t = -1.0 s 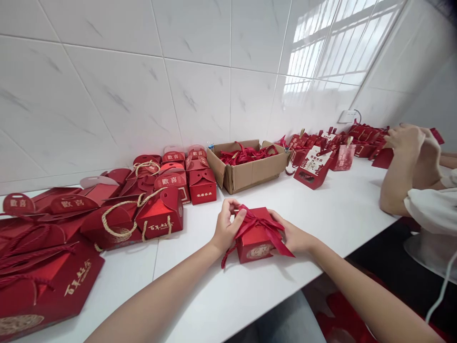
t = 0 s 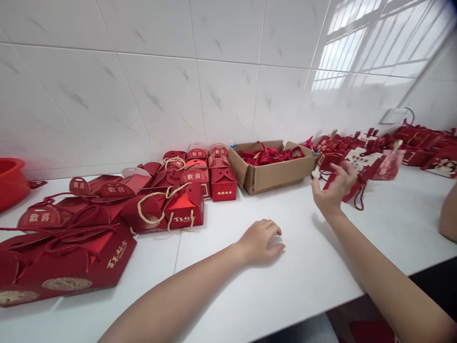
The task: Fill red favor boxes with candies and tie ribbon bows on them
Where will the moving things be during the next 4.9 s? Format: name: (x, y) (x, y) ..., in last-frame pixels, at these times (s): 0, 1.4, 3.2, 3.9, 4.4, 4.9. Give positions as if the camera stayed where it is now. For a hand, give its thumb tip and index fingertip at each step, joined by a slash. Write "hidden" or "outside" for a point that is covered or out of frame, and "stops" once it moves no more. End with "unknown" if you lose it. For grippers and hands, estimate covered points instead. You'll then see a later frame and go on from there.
small red favor box with gold rope handles: (185, 208) (185, 208) (228, 215) (242, 225) stops
red satin ribbon: hidden hidden hidden (295, 198) (281, 213) (281, 214)
left hand: (282, 247)/(281, 239) (279, 245)/(281, 243) (235, 203)/(213, 203) (224, 189)/(221, 187) (244, 214)/(241, 208) (245, 212)/(241, 212)
right hand: (316, 177)/(331, 164) (273, 168)/(263, 158) unknown

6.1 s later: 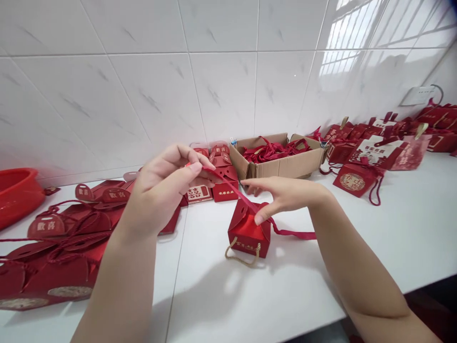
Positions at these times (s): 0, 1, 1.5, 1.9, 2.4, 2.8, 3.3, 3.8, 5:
small red favor box with gold rope handles: (249, 232) (253, 230) (254, 231) (258, 228) (267, 226) (259, 230) (253, 233) stops
red satin ribbon: (246, 202) (286, 198) (276, 218) (276, 216) (251, 206) (237, 198) (228, 200) (231, 204) (231, 208)
left hand: (204, 166)/(201, 172) (242, 216)/(228, 211) (233, 213)/(228, 199) (239, 204)/(231, 206) (230, 182)/(225, 183) (169, 153)/(168, 149) (152, 150)/(153, 148) (127, 149)/(125, 140) (159, 153)/(141, 127)
right hand: (254, 220)/(238, 184) (347, 116)/(329, 137) (242, 201)/(257, 200) (241, 203)/(254, 204) (244, 206)/(246, 201) (271, 235)/(244, 204) (271, 227)/(248, 188) (278, 204)/(277, 205) (280, 182)/(273, 176)

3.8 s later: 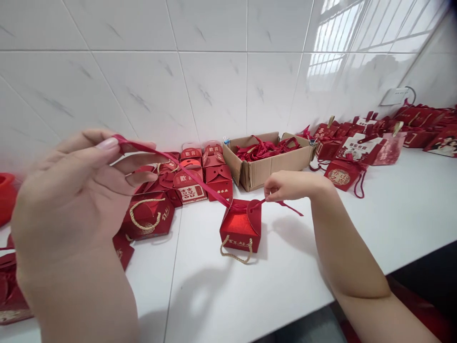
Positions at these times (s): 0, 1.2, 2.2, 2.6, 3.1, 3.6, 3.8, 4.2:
red satin ribbon: (225, 202) (225, 205) (241, 201) (247, 205) (259, 198) (265, 197) (269, 197) (289, 151)
left hand: (118, 149)/(116, 141) (152, 153)/(133, 128) (208, 113)/(190, 106) (234, 111)/(222, 101) (243, 106)/(236, 109) (247, 106)/(239, 107) (258, 106)/(252, 107) (280, 134)/(286, 127)
right hand: (270, 201)/(270, 202) (270, 178)/(264, 174) (273, 133)/(268, 138) (277, 124)/(272, 129) (281, 121)/(276, 126) (287, 120)/(280, 125) (290, 122)/(285, 130) (293, 132)/(283, 144)

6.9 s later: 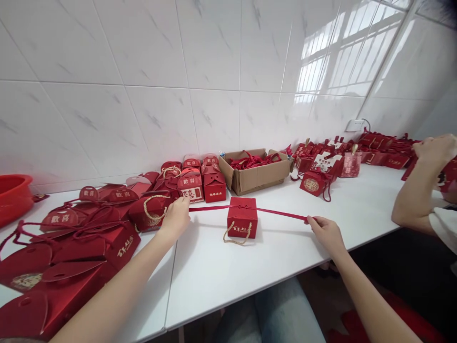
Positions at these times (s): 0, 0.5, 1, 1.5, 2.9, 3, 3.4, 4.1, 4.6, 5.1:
small red favor box with gold rope handles: (242, 218) (242, 218) (243, 220) (243, 221) (242, 222) (242, 222) (243, 223) (243, 223) (242, 223) (245, 228)
red satin ribbon: (242, 207) (244, 206) (257, 207) (247, 202) (244, 201) (245, 200) (243, 204) (246, 205) (245, 204) (249, 210)
left hand: (181, 213)/(191, 202) (214, 199)/(220, 196) (241, 207)/(243, 202) (243, 196)/(245, 198) (242, 201)/(240, 201) (242, 201)/(239, 203) (244, 203)/(239, 203) (243, 202)/(241, 202) (241, 202)/(242, 201) (245, 208)/(247, 207)
right hand: (308, 217)/(306, 225) (285, 210)/(286, 199) (260, 205)/(264, 215) (249, 199)/(250, 199) (241, 203)/(242, 206) (243, 202)/(246, 200) (246, 202)/(242, 202) (244, 205)/(244, 208) (244, 202)/(243, 209) (254, 204)/(255, 209)

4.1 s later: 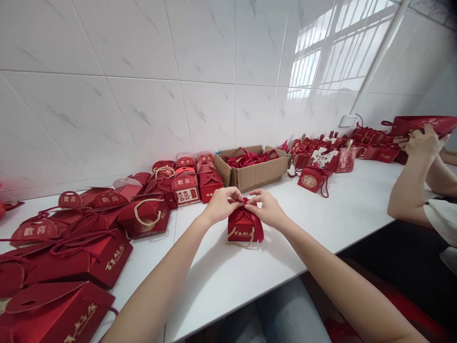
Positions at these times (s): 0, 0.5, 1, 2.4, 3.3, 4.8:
left hand: (244, 202)/(242, 203) (242, 202)/(242, 202) (245, 209)/(247, 208) (245, 208)/(252, 205) (237, 211)/(246, 206) (246, 220)/(241, 214)
right hand: (244, 206)/(244, 209) (244, 203)/(244, 210) (256, 205)/(256, 209) (254, 202)/(249, 205) (267, 216)/(251, 212) (252, 210)/(249, 212)

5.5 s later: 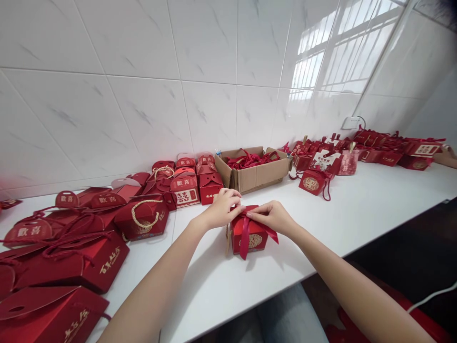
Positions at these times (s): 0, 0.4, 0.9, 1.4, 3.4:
small red favor box with gold rope handles: (248, 232) (250, 232) (252, 234) (254, 235) (341, 198)
red satin ribbon: (247, 217) (252, 215) (257, 215) (259, 216) (349, 189)
left hand: (246, 208)/(237, 214) (250, 216)/(238, 215) (259, 213)/(245, 215) (261, 216)/(239, 214) unknown
right hand: (247, 215)/(244, 218) (255, 207)/(253, 208) (257, 200)/(257, 203) (258, 195)/(262, 201) (334, 205)/(372, 201)

